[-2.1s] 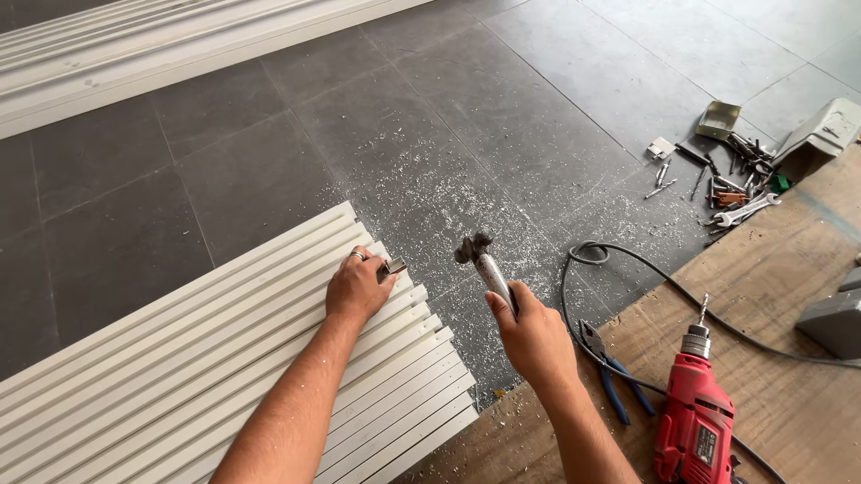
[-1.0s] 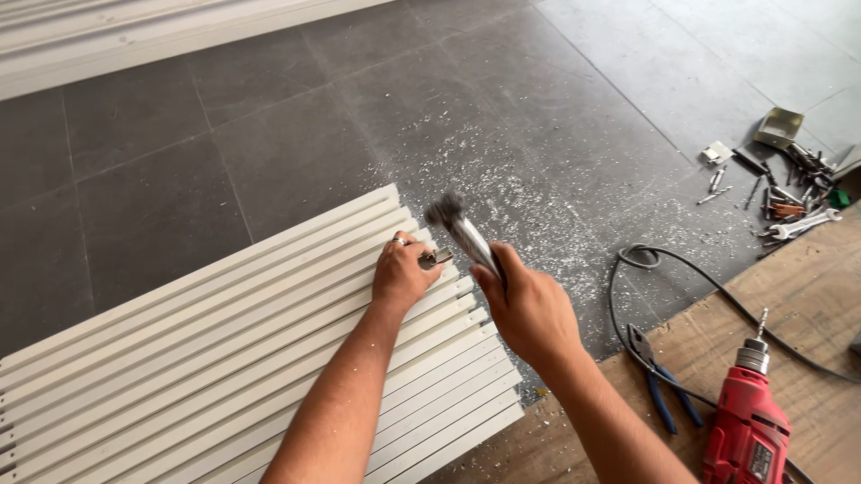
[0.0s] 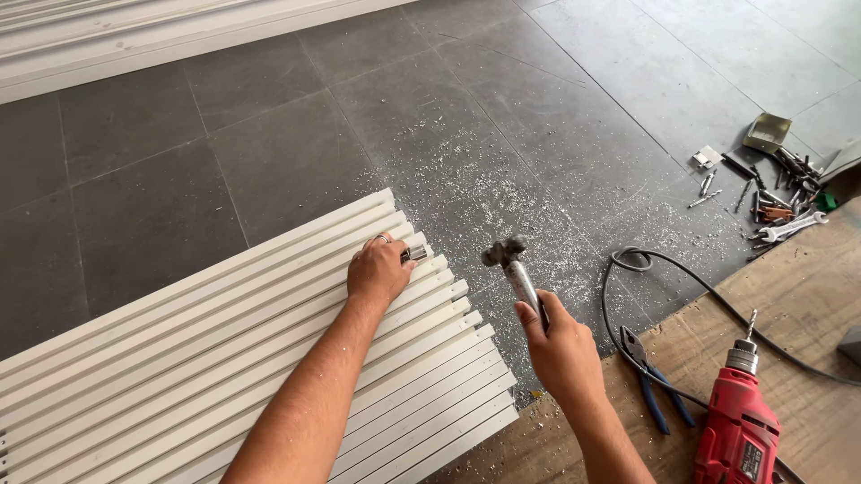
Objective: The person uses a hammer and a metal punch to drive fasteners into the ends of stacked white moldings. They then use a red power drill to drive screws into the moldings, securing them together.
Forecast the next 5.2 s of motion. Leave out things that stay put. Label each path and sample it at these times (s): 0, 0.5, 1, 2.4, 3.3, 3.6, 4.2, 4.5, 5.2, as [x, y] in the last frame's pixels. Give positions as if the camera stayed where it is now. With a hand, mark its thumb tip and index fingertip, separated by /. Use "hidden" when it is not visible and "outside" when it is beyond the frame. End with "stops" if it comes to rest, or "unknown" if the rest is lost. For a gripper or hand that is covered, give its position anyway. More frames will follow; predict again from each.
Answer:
ball-peen hammer with metal handle: [530, 298] [529, 294] [527, 285] [481, 265] [515, 291] [511, 291] [512, 287] [508, 287] [493, 284]
small metal punch piece: [414, 254] [420, 249] [419, 247] [423, 249] [402, 243] [409, 244] stops
right hand: [522, 304]/[531, 299] [521, 299]/[527, 296] [522, 292]/[529, 289] [468, 270]/[488, 275] [506, 294]/[515, 295] [503, 295]/[514, 298] [504, 292]/[515, 292] [500, 292]/[514, 291] [484, 286]/[494, 286]

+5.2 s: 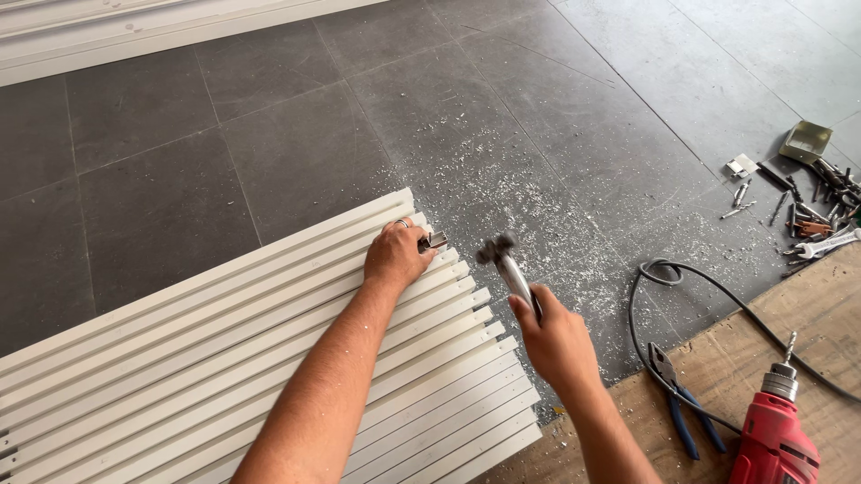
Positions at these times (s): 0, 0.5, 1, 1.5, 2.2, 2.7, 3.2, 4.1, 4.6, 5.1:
ball-peen hammer with metal handle: [522, 293] [486, 259] [545, 294] [541, 287] [534, 293] [480, 231] [491, 248] [521, 281] [517, 276] [515, 275]
small metal punch piece: [432, 241] [435, 243] [423, 231] [425, 229] [425, 229] [425, 228] [419, 215] [416, 219] [418, 222] [422, 216]
left hand: [435, 254]/[424, 242] [438, 252]/[427, 241] [425, 241]/[413, 231] [426, 241]/[413, 232] [426, 240]/[413, 231] [429, 241]/[418, 227] [422, 227]/[409, 223] stops
right hand: [514, 295]/[522, 294] [474, 265]/[491, 264] [539, 298]/[548, 297] [534, 291]/[543, 289] [526, 298]/[536, 299] [473, 240]/[484, 233] [484, 256]/[498, 248] [514, 290]/[524, 285] [509, 284]/[525, 278] [505, 281]/[521, 275]

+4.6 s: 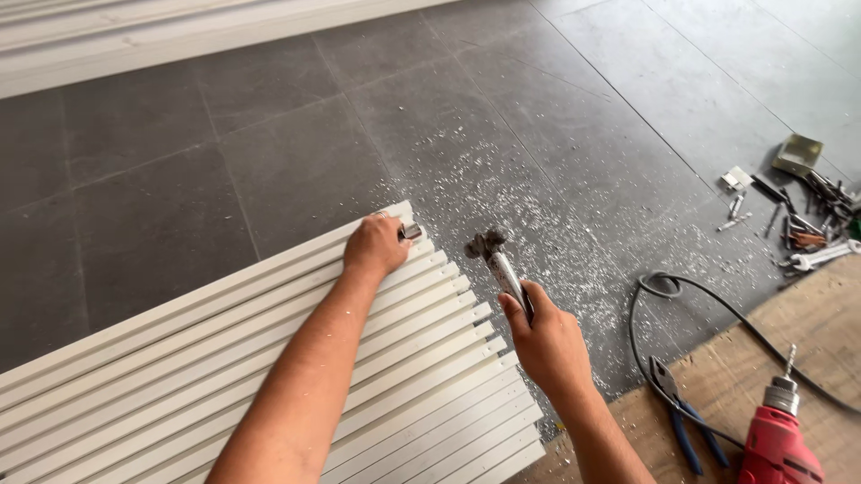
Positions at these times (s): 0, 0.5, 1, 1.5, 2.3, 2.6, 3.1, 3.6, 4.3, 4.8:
ball-peen hammer with metal handle: [513, 288] [509, 286] [472, 242] [454, 228] [485, 250] [484, 245] [477, 239] [435, 222] [634, 322] [651, 346]
small metal punch piece: [409, 233] [413, 226] [413, 229] [413, 233] [411, 214] [408, 211] [410, 210] [409, 213] [401, 205] [378, 212]
left hand: [410, 242]/[400, 233] [413, 237]/[403, 229] [414, 240]/[405, 228] [417, 240]/[405, 228] [411, 224]/[400, 214] [409, 222]/[400, 212] [410, 221]/[400, 214] [413, 223]/[403, 213] [404, 213]/[391, 203] [415, 213]/[406, 207]
right hand: [505, 296]/[520, 289] [500, 293]/[516, 286] [462, 245]/[475, 239] [445, 235]/[462, 235] [475, 255]/[490, 253] [476, 250]/[490, 249] [465, 242]/[481, 241] [428, 226]/[448, 225] [627, 330]/[635, 325] [631, 345]/[646, 335]

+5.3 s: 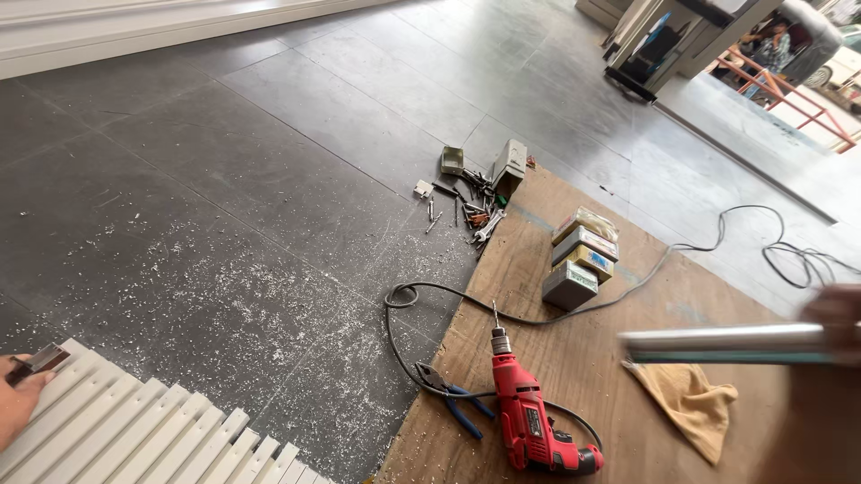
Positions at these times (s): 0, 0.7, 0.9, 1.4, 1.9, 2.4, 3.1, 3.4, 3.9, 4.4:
ball-peen hammer with metal handle: [767, 344] [292, 365] [233, 380] [186, 350] [123, 352] [78, 335] [287, 372] [278, 385] [315, 399] [315, 399]
small metal punch piece: [39, 363] [34, 356] [37, 354] [41, 354] [41, 356] [45, 357] [74, 373] [181, 368] [241, 380] [241, 380]
red corded power drill: [525, 414] [525, 414] [525, 414] [525, 414] [525, 414] [525, 414] [525, 414] [525, 414] [504, 422] [514, 408]
left hand: [65, 342]/[42, 340] [36, 371]/[14, 364] [36, 368]/[12, 362] [36, 368]/[18, 360] [38, 371]/[15, 369] [45, 372]/[24, 363] [71, 385]/[47, 378] [186, 385]/[165, 372] outside outside
right hand: [707, 331]/[717, 302] [263, 402]/[248, 345] [200, 410]/[179, 355] [173, 379]/[156, 351] [114, 381]/[110, 355] [78, 358]/[73, 337] [283, 399]/[290, 373] [289, 405]/[293, 375] outside/[510, 391] [537, 439]/[513, 380]

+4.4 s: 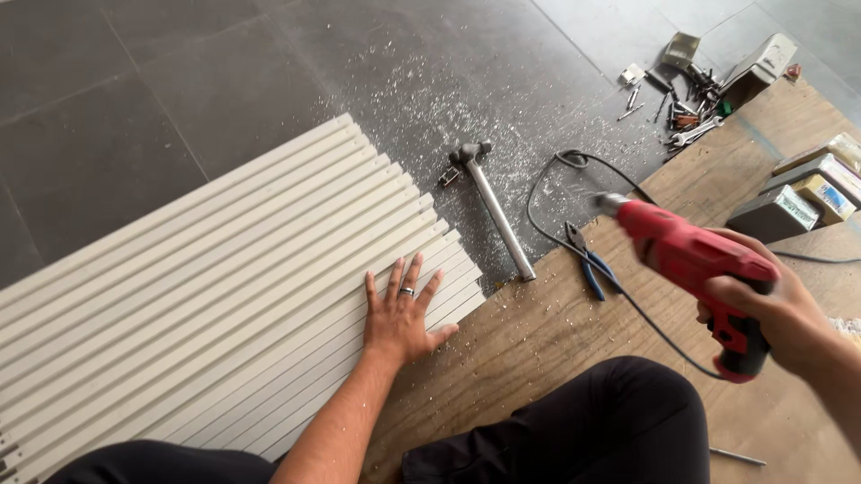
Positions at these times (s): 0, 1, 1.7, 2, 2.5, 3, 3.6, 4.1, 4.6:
red corded power drill: [697, 262] [544, 306] [498, 302] [469, 286] [467, 279] [466, 282] [473, 294] [509, 278] [498, 271]
right hand: [714, 290]/[704, 244] [577, 333]/[564, 277] [552, 344]/[537, 278] [557, 331]/[503, 279] [566, 321]/[494, 283] [565, 308]/[489, 291] [563, 324]/[490, 298] [578, 325]/[538, 261] [567, 318]/[529, 259]

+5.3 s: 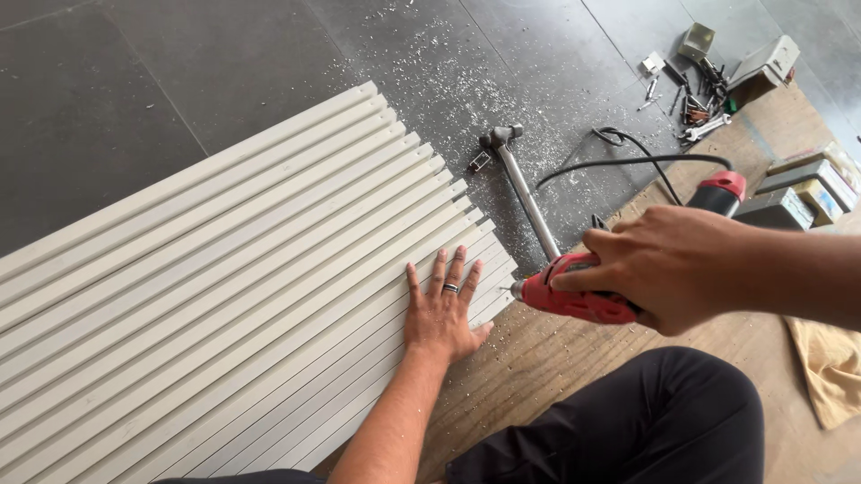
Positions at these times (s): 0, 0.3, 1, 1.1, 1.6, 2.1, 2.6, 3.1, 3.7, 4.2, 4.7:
red corded power drill: [589, 286] [589, 288] [584, 296] [597, 300] [625, 285] [616, 279] [612, 272] [608, 282] [598, 268] [599, 268] [592, 285]
right hand: [646, 306]/[548, 285] [651, 300]/[562, 287] [634, 318]/[566, 304] [633, 330]/[563, 305] [652, 324]/[607, 256] [647, 316]/[601, 252] [637, 315]/[596, 244] [648, 310]/[579, 258] [634, 295]/[555, 262] [640, 287]/[558, 272] [628, 307]/[554, 280]

